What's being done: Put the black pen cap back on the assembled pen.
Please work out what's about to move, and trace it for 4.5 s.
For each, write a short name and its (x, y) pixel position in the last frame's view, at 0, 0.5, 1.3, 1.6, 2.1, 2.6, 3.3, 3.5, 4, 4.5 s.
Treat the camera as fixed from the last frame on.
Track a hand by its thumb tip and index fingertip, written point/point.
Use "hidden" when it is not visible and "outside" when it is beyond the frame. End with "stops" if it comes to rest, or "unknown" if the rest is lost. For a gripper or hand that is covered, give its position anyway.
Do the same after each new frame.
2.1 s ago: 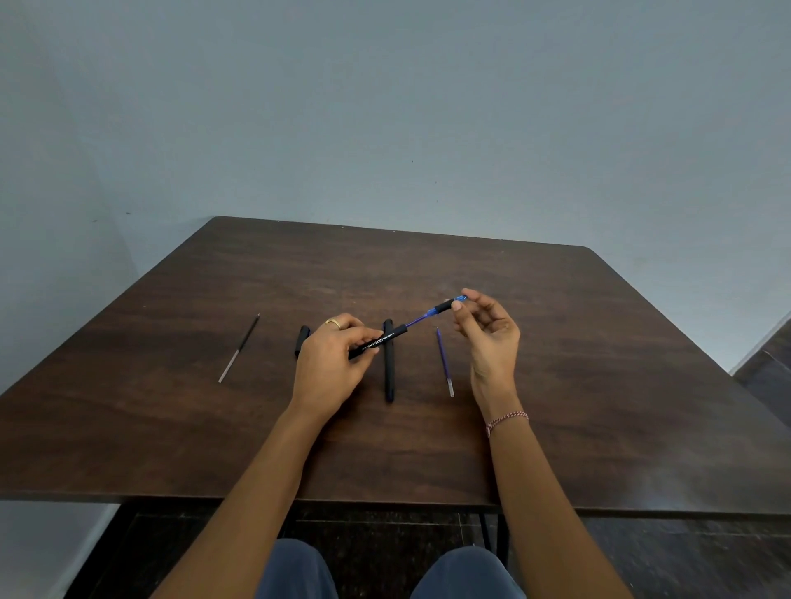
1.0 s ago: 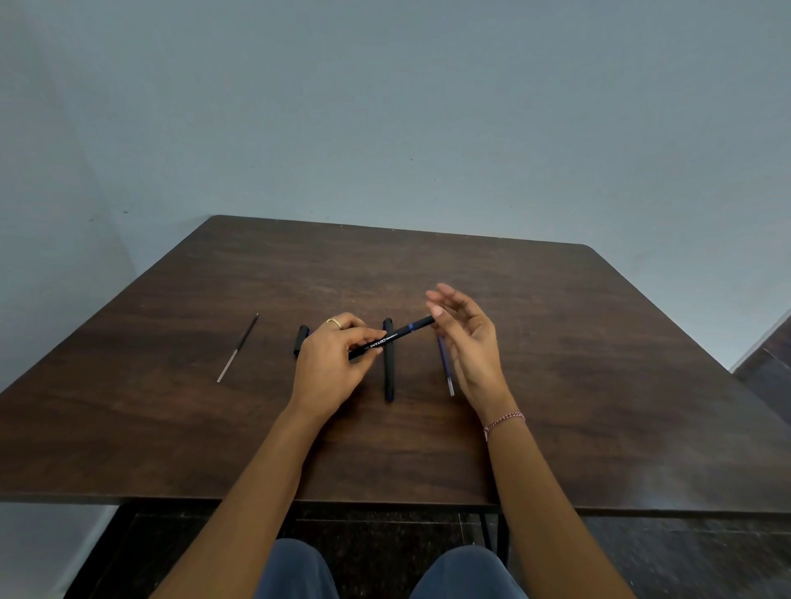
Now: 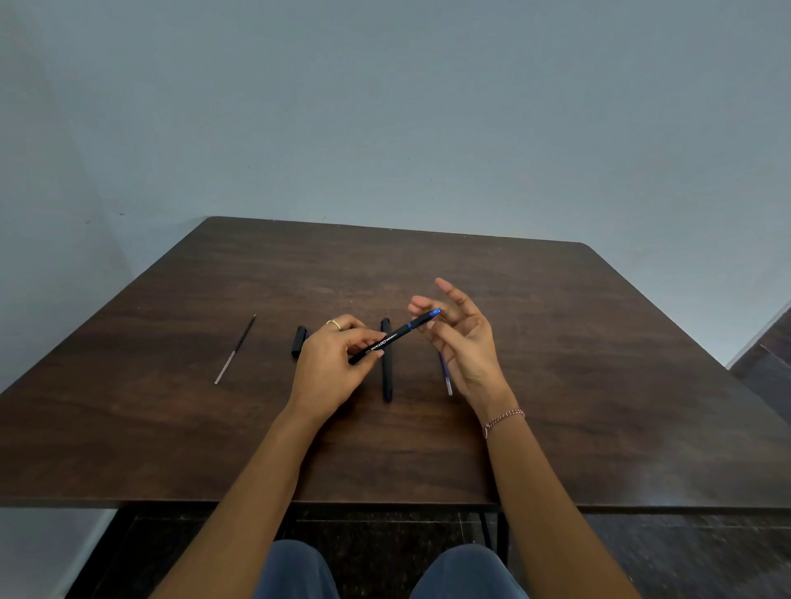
black pen barrel: (383, 342) (385, 344) (384, 344) (385, 342) (383, 343) (382, 343) (382, 343) (382, 343) (367, 329) (312, 330)
black and blue pen tip section: (425, 317) (424, 319) (423, 319) (426, 314) (425, 313) (424, 313) (424, 315) (423, 317) (391, 293) (323, 295)
left hand: (381, 351)/(385, 333) (384, 354)/(388, 334) (384, 354)/(387, 333) (382, 354)/(386, 334) (383, 352)/(386, 333) (382, 352)/(384, 333) (380, 354)/(383, 336) (381, 353)/(384, 337) (364, 348)/(362, 331) (312, 357)/(306, 340)
right hand: (426, 322)/(433, 286) (426, 314)/(428, 293) (434, 311)/(433, 304) (424, 322)/(426, 294) (436, 307)/(422, 298) (432, 312)/(424, 296) (428, 318)/(428, 302) (429, 320)/(431, 303) (475, 298)/(467, 293) (473, 303)/(462, 299)

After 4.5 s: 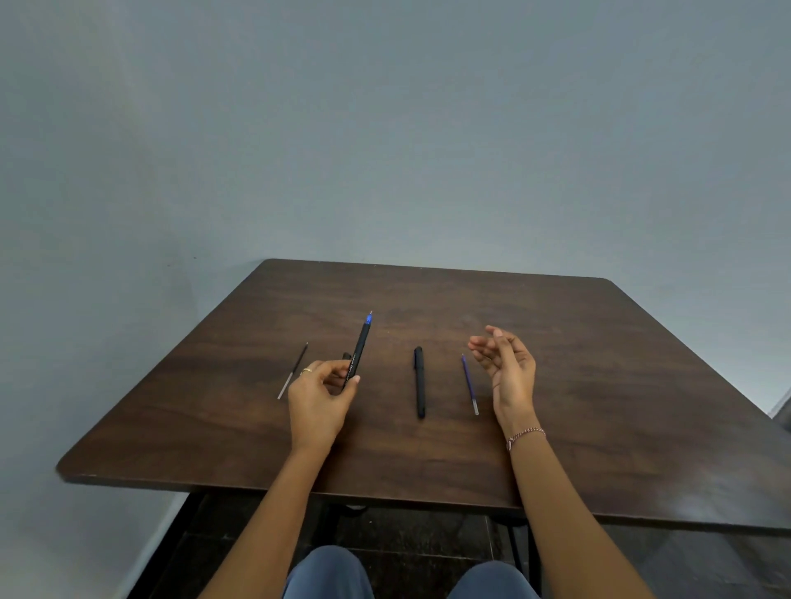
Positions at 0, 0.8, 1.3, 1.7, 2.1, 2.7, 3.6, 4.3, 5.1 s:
black pen barrel: (356, 356) (326, 348) (325, 349) (336, 351) (344, 351) (415, 373) (420, 373) (415, 378) (430, 371)
black and blue pen tip section: (366, 326) (330, 317) (331, 318) (344, 321) (350, 321) (446, 347) hidden hidden hidden
black pen cap with blue clip: (346, 357) (346, 357) (345, 364) (416, 351) (485, 354) (475, 353) (472, 345) (455, 348) (477, 344)
left hand: (356, 378)/(351, 364) (339, 372)/(329, 357) (338, 373)/(327, 358) (346, 373)/(335, 361) (350, 374)/(339, 361) (410, 385)/(411, 366) (408, 383)/(412, 363) (411, 389)/(415, 361) (411, 385)/(414, 368)
right hand: (494, 334)/(484, 330) (346, 358)/(354, 343) (347, 364)/(348, 354) (419, 352)/(421, 337) (480, 360)/(491, 346) (472, 353)/(489, 333) (472, 350)/(483, 333) (447, 364)/(458, 333) (461, 352)/(479, 329)

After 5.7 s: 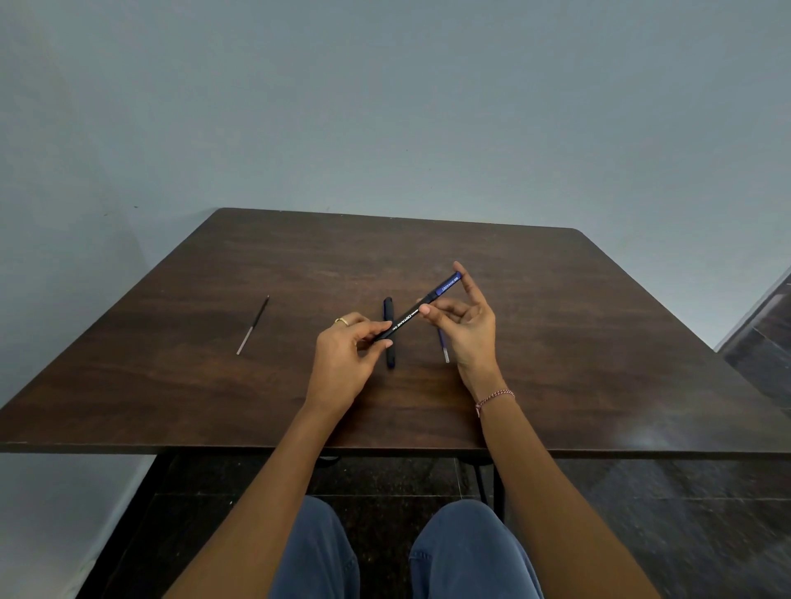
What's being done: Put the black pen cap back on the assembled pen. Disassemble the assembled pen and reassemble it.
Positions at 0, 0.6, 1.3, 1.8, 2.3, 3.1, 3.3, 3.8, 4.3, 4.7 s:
black pen barrel: (403, 320) (397, 319) (456, 322) (521, 334) (524, 334) (521, 330) (515, 335) stops
black pen cap with blue clip: (446, 285) (441, 283) (480, 287) (521, 301) (510, 308) (508, 307) (501, 309) stops
left hand: (389, 342)/(389, 319) (385, 340)/(385, 319) (443, 354)/(442, 331) (526, 370)/(517, 353) (547, 364)/(531, 362) (545, 356)/(531, 348) (537, 344)/(524, 339) (429, 318)/(421, 313) (403, 344)/(381, 303) (406, 370)/(388, 299)
right hand: (419, 311)/(450, 267) (416, 306)/(446, 263) (464, 305)/(485, 274) (529, 299)/(520, 291) (522, 291)/(507, 301) (520, 291)/(513, 302) (521, 292)/(517, 302) (509, 258)/(506, 282) (411, 300)/(393, 284) (400, 306)/(387, 288)

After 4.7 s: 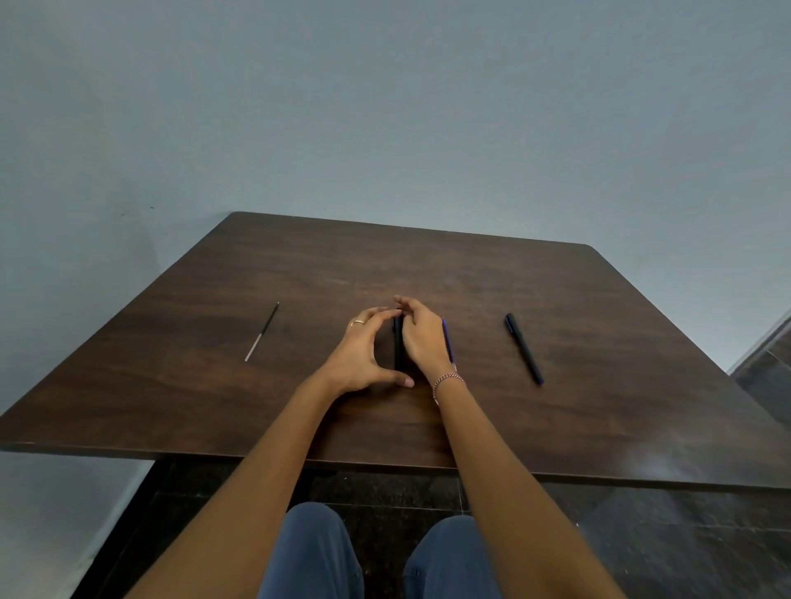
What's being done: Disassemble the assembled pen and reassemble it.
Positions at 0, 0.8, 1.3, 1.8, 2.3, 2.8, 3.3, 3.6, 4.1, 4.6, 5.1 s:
black pen barrel: (398, 348) (399, 344) (398, 338) (398, 329) (395, 321) (388, 341) (366, 345) stops
black pen cap with blue clip: (398, 325) (401, 314) (403, 307) (407, 293) (411, 279) (385, 294) (356, 297) (373, 289) (366, 292) (358, 294) (352, 292)
left hand: (414, 383)/(398, 310) (409, 378)/(404, 313) (398, 370)/(397, 297) (397, 367)/(389, 288) (395, 341)/(394, 316) (360, 308)/(375, 308) (357, 302)/(374, 296) (371, 295)/(386, 287) (368, 295)/(384, 284) (361, 295)/(369, 288) (356, 294)/(362, 286)
right hand: (410, 317)/(398, 298) (401, 319)/(392, 303) (398, 317)/(413, 291) (397, 308)/(416, 284) (399, 300)/(416, 279) (383, 313)/(378, 317) (359, 330)/(355, 333) (369, 327)/(359, 326) (368, 333)/(352, 332) (366, 334)/(353, 338) (363, 335)/(353, 340)

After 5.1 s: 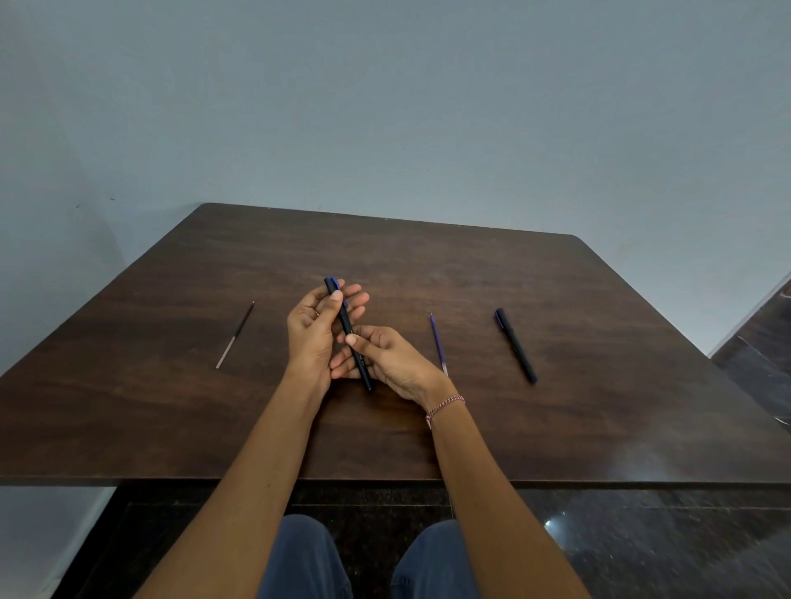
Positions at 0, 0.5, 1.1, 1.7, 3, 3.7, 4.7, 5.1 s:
black pen barrel: (355, 347) (352, 348) (360, 347) (385, 320) (364, 341) (359, 345) stops
black pen cap with blue clip: (334, 290) (317, 285) (325, 294) (346, 310) hidden (343, 336) hidden hidden
black and blue pen tip section: hidden hidden (350, 291) (393, 270) (354, 288) (349, 290) (351, 290) (362, 291)
left hand: (338, 292)/(344, 283) (324, 286)/(325, 276) (332, 294)/(317, 283) (352, 316)/(336, 296) (351, 291)/(365, 279) (353, 295)/(350, 284) (352, 289)/(352, 266) (358, 295)/(365, 273)
right hand: (347, 336)/(335, 343) (344, 340)/(330, 344) (351, 328)/(339, 326) (383, 303)/(374, 298) (359, 322)/(343, 321) (348, 333)/(342, 329) stops

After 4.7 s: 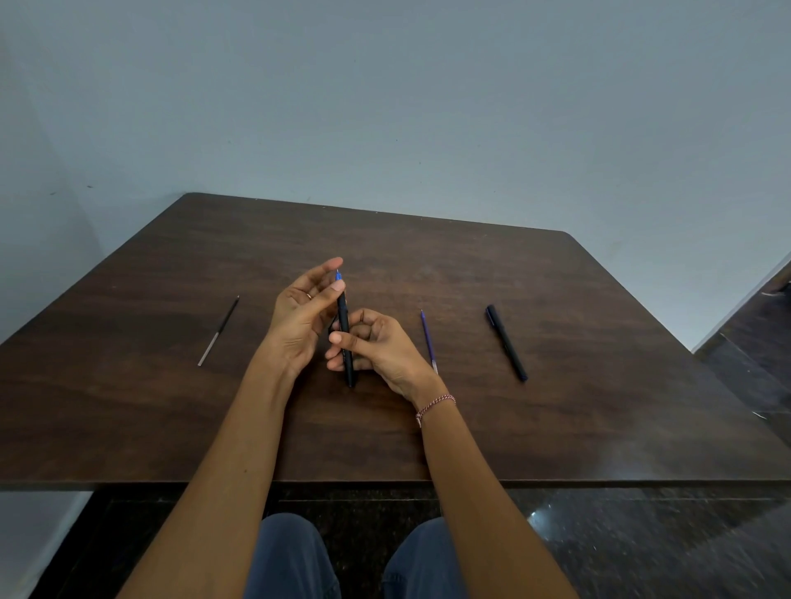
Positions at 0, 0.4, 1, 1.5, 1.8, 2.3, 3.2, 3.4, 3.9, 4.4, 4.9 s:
black and blue pen tip section: (340, 285) (351, 287) (339, 287) (349, 284) (350, 286) (350, 285) (345, 283) (345, 283) (344, 283) (344, 279) (322, 267)
left hand: (341, 284)/(341, 261) (347, 291)/(355, 269) (349, 289)/(341, 269) (341, 286)/(352, 260) (354, 293)/(354, 259) (342, 290)/(347, 259) (350, 292)/(350, 266) (336, 286)/(350, 271) (345, 287)/(343, 270) (345, 285)/(350, 285) (325, 276)/(319, 270)
right hand: (331, 338)/(334, 328) (334, 335)/(336, 326) (337, 326)/(330, 326) (337, 326)/(330, 322) (335, 330)/(333, 326) (336, 328)/(335, 324) (334, 330)/(333, 323) (334, 330)/(334, 323) (334, 330)/(335, 324) (335, 326)/(335, 320) (331, 332)/(331, 307)

